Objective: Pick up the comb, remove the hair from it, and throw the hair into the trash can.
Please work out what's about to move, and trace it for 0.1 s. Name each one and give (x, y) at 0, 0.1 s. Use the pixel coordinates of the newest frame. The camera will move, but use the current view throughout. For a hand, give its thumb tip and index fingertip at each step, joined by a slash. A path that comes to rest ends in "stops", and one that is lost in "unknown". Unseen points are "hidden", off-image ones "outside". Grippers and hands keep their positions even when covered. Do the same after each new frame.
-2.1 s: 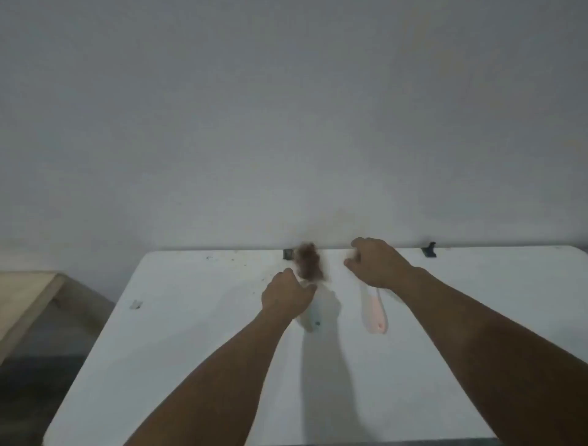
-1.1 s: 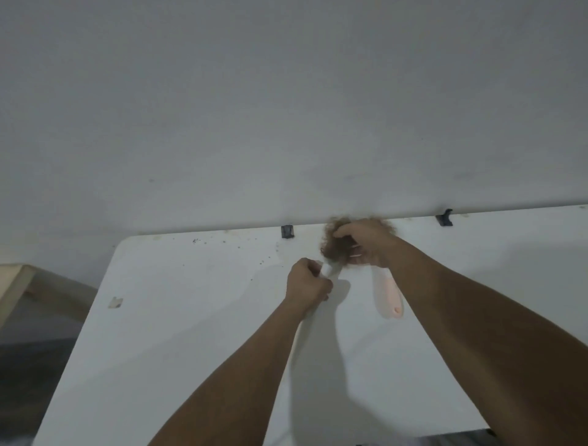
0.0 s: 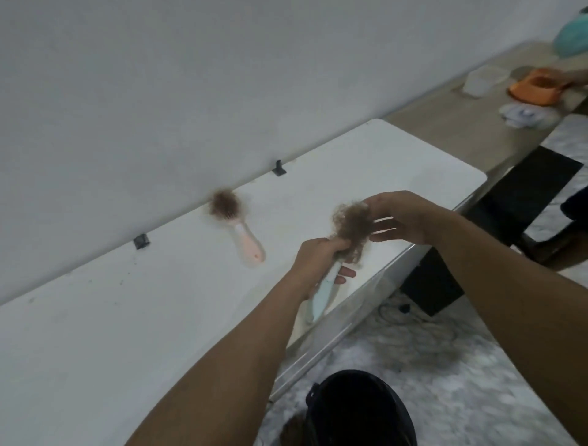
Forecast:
light blue comb: (337, 264) (356, 271)
left hand: (348, 244)/(349, 251) (373, 252)/(371, 257)
right hand: (370, 219)/(360, 212) (390, 228)/(380, 219)

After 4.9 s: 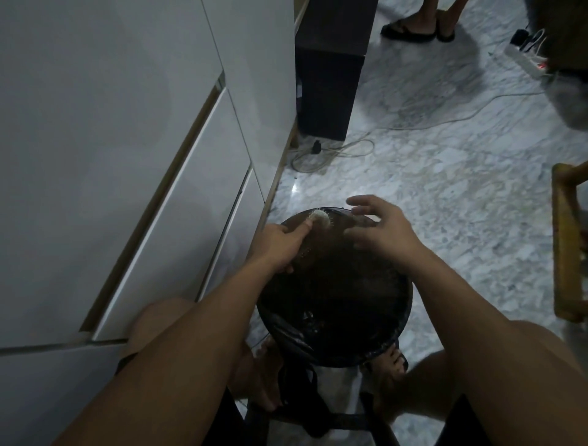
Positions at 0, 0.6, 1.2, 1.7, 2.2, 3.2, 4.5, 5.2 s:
light blue comb: (297, 246) (288, 241) (294, 254) (291, 251) (281, 246) (285, 238) (300, 250) (293, 244)
left hand: (314, 219)/(303, 246) (302, 209)/(295, 237) (305, 213)/(316, 236) (320, 221)/(313, 227) (302, 202)/(296, 209) (295, 204)/(292, 220) (307, 215)/(321, 222) (297, 207)/(304, 217)
right hand: (346, 232)/(346, 207) (379, 210)/(373, 206) (336, 240)/(335, 235) (326, 244)/(324, 241) (354, 246)/(352, 243) (386, 216)/(375, 211) (318, 246)/(336, 205) (350, 241)/(347, 219)

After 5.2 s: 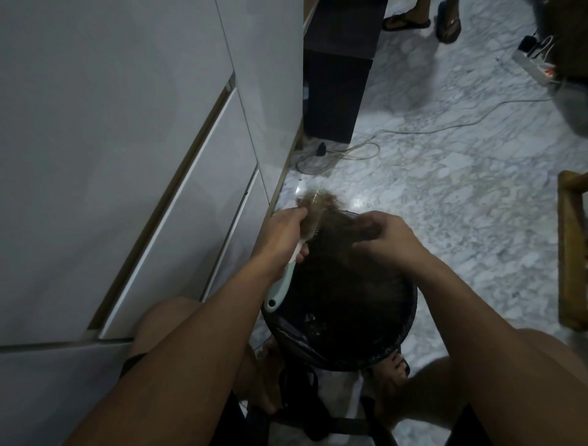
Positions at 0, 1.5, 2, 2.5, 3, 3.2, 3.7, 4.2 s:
light blue comb: (299, 246) (304, 238) (308, 232) (286, 232) (292, 231) (284, 228) (305, 229) (311, 234)
left hand: (303, 209)/(310, 220) (320, 222)/(319, 221) (323, 216)/(323, 221) (303, 211)/(300, 219) (320, 217)/(307, 232) (308, 213)/(296, 216) (323, 230)/(319, 214) (324, 243)/(324, 212)
right hand: (356, 245)/(353, 222) (372, 211)/(369, 214) (339, 237)/(352, 233) (361, 225)/(359, 224) (366, 223)/(361, 219) (371, 220)/(368, 219) (337, 240)/(348, 221) (342, 235)/(341, 220)

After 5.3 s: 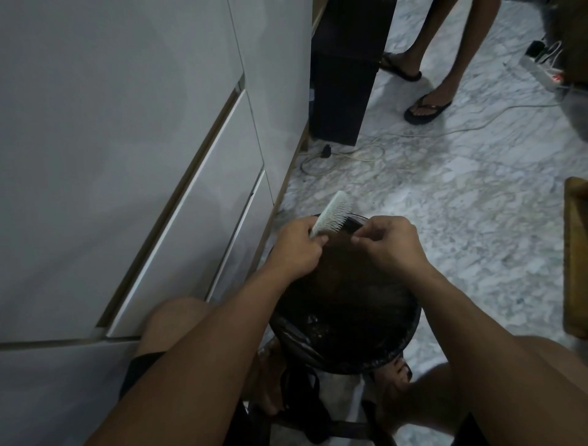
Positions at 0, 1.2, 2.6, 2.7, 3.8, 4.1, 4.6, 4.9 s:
light blue comb: (315, 235) (314, 245) (320, 244) (323, 248) (333, 258) (324, 250) (331, 252) (326, 257)
left hand: (324, 234)/(328, 220) (314, 237)/(329, 220) (323, 242)/(330, 234) (327, 246)/(338, 237) (344, 255)/(341, 255) (332, 241)/(333, 244) (324, 251)/(338, 246) (324, 254)/(335, 248)
right hand: (353, 238)/(356, 240) (344, 238)/(359, 209) (336, 232)/(343, 238) (337, 239)/(346, 244) (376, 215)/(372, 213) (386, 218)/(385, 216) (353, 227)/(354, 227) (346, 234)/(340, 225)

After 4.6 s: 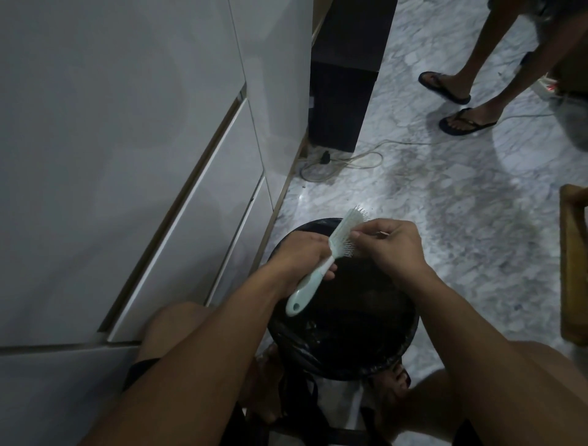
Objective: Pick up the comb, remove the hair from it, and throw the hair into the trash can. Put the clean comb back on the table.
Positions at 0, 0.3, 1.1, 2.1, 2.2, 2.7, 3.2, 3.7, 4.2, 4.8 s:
light blue comb: (330, 257) (325, 262) (320, 245) outside outside hidden outside outside outside outside
left hand: (324, 256)/(337, 252) (323, 259)/(334, 254) (325, 235)/(323, 233) outside unknown
right hand: (352, 233)/(353, 233) (345, 240)/(339, 231) (349, 247)/(351, 233) outside outside unknown

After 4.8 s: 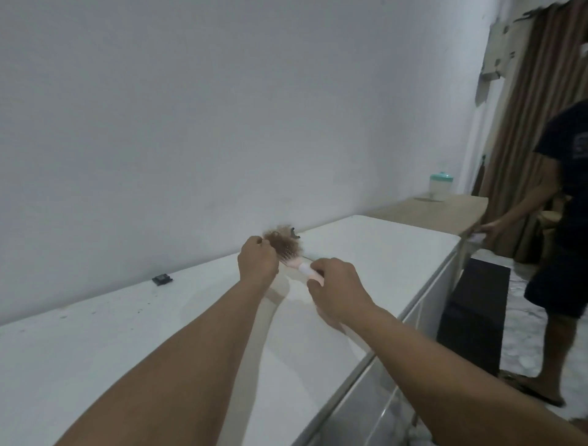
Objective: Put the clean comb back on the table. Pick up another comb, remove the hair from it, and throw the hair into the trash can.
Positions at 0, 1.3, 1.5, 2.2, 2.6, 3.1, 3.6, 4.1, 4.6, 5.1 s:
pink comb: (303, 267) outside outside outside outside outside outside outside outside outside
left hand: (263, 242)/(272, 245) (466, 438)/outside outside outside outside outside outside outside outside outside
right hand: (316, 279)/(317, 283) outside outside outside outside outside outside outside outside outside

